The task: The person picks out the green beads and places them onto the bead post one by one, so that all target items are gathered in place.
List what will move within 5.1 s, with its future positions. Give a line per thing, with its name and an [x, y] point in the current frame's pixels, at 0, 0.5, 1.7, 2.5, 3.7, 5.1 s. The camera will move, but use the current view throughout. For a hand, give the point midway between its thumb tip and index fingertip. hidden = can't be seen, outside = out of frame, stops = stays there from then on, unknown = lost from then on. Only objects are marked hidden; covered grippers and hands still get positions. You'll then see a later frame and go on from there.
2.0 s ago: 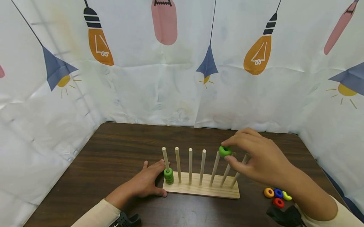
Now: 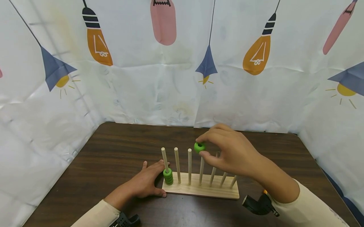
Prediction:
green wooden bead: [200, 148] [193, 147] [174, 147] [162, 147] [167, 169] [167, 169]
right hand: [194, 150] [188, 149] [167, 149] [155, 149] [237, 142] [279, 174]

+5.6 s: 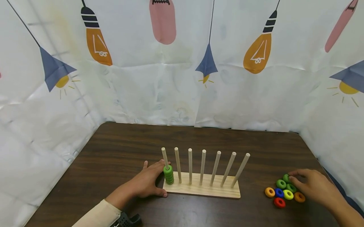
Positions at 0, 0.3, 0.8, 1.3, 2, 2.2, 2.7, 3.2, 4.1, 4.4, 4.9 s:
green wooden bead: [287, 178] [286, 178] [283, 174] [283, 171] [275, 161] [274, 159] [272, 153] [265, 151] [246, 152] [240, 153] [232, 153]
right hand: [285, 179] [284, 178] [280, 175] [277, 172] [269, 165] [270, 162] [270, 157] [262, 156] [246, 156] [241, 157] [232, 156]

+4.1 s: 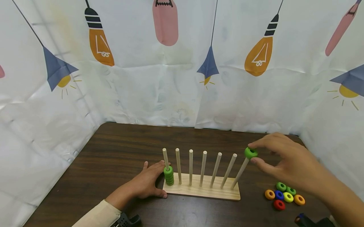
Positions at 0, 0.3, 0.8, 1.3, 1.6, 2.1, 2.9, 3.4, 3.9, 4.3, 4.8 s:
green wooden bead: [251, 153] [245, 153] [238, 153] [229, 152] [226, 152] [218, 151] [205, 151] [198, 150] [191, 148] [185, 147] [177, 148]
right hand: [247, 158] [242, 158] [233, 158] [225, 155] [222, 156] [214, 156] [201, 155] [193, 152] [186, 151] [179, 150] [171, 151]

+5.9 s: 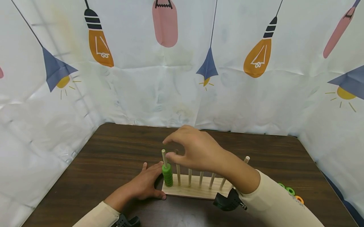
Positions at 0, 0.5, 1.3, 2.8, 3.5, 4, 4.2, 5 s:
green wooden bead: [282, 185] [282, 185] [282, 185] [279, 186] [276, 177] [271, 167] [270, 166] [266, 156]
right hand: [160, 152] [200, 143] [258, 151] [273, 190] [269, 182] [264, 172] [264, 170] [259, 161]

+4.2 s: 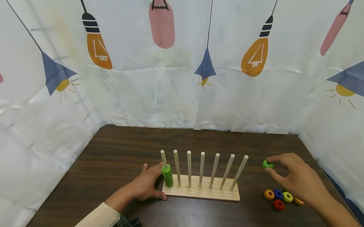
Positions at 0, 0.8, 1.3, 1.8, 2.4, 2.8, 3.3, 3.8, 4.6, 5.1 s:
green wooden bead: [268, 165] [263, 154] [257, 153] [252, 153] [243, 153] [238, 153] [231, 152] [224, 153] [213, 153] [207, 152]
right hand: [263, 169] [258, 160] [253, 158] [246, 157] [238, 157] [234, 157] [226, 156] [218, 156] [207, 156] [202, 156]

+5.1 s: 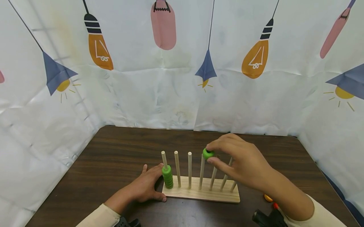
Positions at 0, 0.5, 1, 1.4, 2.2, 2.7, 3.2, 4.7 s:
green wooden bead: [208, 153] [203, 153] [197, 152] [192, 151] [181, 150] [174, 150] [166, 150] [166, 166]
right hand: [203, 157] [198, 157] [191, 156] [186, 155] [174, 154] [166, 153] [159, 154] [206, 141]

